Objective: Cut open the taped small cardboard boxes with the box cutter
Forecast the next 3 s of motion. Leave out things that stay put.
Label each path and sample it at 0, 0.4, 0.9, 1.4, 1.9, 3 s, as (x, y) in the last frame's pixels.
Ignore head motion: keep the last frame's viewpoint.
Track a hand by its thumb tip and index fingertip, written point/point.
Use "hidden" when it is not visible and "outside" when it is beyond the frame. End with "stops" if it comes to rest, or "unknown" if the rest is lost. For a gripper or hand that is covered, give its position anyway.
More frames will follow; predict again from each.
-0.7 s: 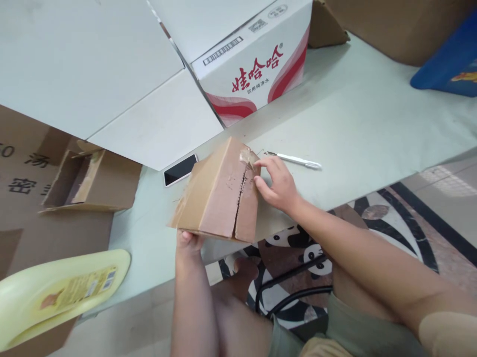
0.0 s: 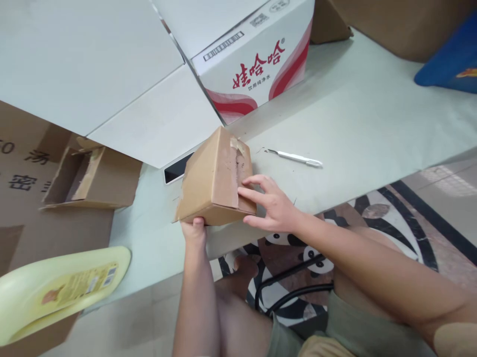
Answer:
small brown cardboard box: (216, 180) (214, 179) (206, 181) (207, 181) (205, 181) (204, 183)
left hand: (196, 220)/(192, 195) (213, 212)/(202, 201) (215, 209)/(200, 201) (213, 208)/(199, 198) (208, 208)/(193, 197) (212, 209)/(194, 194)
right hand: (242, 221)/(234, 192) (247, 204)/(246, 184) (248, 195)/(247, 188) (250, 174)/(247, 182) (254, 183)/(246, 190) (249, 180)/(237, 179)

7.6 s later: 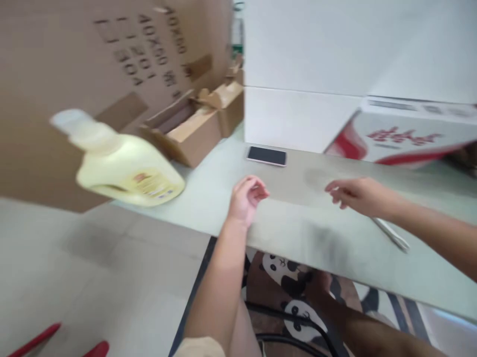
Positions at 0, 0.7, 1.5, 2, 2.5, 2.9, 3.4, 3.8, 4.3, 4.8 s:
small brown cardboard box: (186, 134) (195, 137) (281, 223) (295, 202) (293, 215) (274, 193) (285, 188) (272, 181) (270, 187) (271, 198)
white box cutter: (391, 233) (391, 233) (391, 233) (391, 233) (391, 233) (391, 233) (391, 233) (385, 217) (377, 201) (366, 203)
left hand: (254, 180)/(253, 185) (162, 183)/(170, 188) (247, 182)/(250, 174) (264, 181)/(255, 197) (285, 184)/(283, 180) (252, 171)/(257, 170) (274, 189)/(276, 193) (271, 181)/(276, 181) (274, 186)/(274, 183) (280, 190)/(279, 186)
right hand: (328, 187)/(329, 194) (184, 142)/(182, 144) (351, 274)/(348, 287) (351, 220)/(342, 212) (362, 241)/(343, 228) (351, 219)/(336, 200) (359, 235)/(346, 209) (367, 213)/(365, 203) (398, 207)/(363, 205) (385, 209)/(350, 211)

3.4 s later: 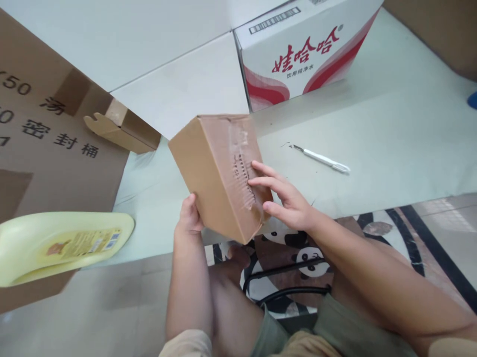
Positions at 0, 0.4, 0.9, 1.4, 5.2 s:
small brown cardboard box: (221, 177) (217, 172) (219, 178) (231, 187) (260, 175)
white box cutter: (323, 160) (319, 157) (286, 154) (274, 163) (303, 166)
left hand: (190, 193)/(210, 188) (179, 189)/(196, 180) (183, 192)/(198, 181) (191, 193)/(205, 181) unknown
right hand: (260, 208)/(245, 185) (298, 163)/(296, 152) (293, 156)/(277, 164) (282, 165)/(267, 177) (262, 191)/(258, 154)

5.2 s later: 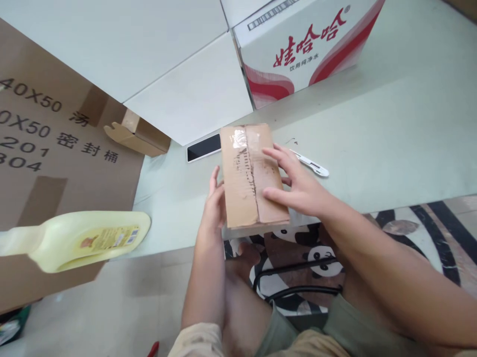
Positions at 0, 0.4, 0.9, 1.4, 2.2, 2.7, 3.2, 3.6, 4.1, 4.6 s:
small brown cardboard box: (252, 177) (232, 185) (226, 187) (231, 168) (238, 195) (219, 172) (466, 14) outside (396, 21) (396, 21)
right hand: (262, 191)/(258, 153) (244, 216)/(234, 186) (253, 202)/(246, 179) (260, 193)/(257, 175) (290, 169)/(281, 163) (280, 170)/(283, 157) outside/(476, 149) (456, 54)/(471, 55) (187, 166)/(197, 164) (121, 146)/(129, 148)

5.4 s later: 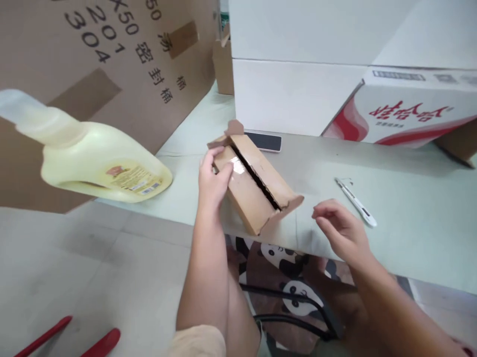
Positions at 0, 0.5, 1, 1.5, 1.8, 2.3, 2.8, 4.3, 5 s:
small brown cardboard box: (253, 181) (296, 207) (300, 210) (299, 212) (276, 201) (300, 148) (274, 157) hidden (279, 176)
white box cutter: (357, 202) (357, 202) (357, 202) (357, 202) (357, 202) (357, 202) (354, 196) (381, 181) (404, 177)
right hand: (315, 215)/(313, 211) (324, 289)/(304, 238) (333, 257)/(338, 229) (346, 257)/(319, 216) (350, 204)/(320, 198) (342, 229)/(347, 182) (359, 201)/(359, 196) (382, 193)/(365, 182) (415, 198)/(396, 175)

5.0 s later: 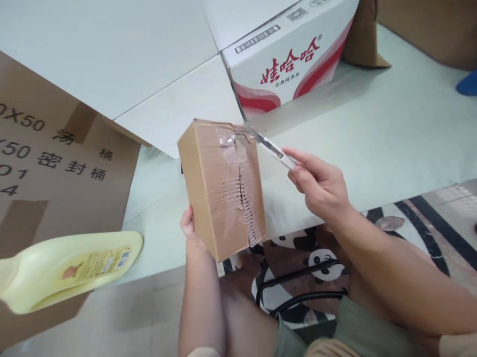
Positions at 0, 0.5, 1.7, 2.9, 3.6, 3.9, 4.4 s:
small brown cardboard box: (222, 188) (223, 187) (204, 171) (235, 194) (245, 198) (243, 196) (248, 193)
white box cutter: (277, 153) (272, 164) (284, 146) (284, 170) (286, 167) (291, 146) (265, 171)
left hand: (185, 205)/(201, 195) (189, 206)/(203, 196) (188, 200)/(204, 185) (239, 209)/(204, 174) (249, 218)/(223, 175) (248, 214)/(220, 175) (251, 211)/(224, 172)
right hand: (293, 167)/(278, 150) (287, 177)/(268, 162) (294, 166)/(282, 145) (250, 214)/(250, 169) (283, 182)/(285, 178) (295, 163)/(293, 147) (287, 180)/(269, 175)

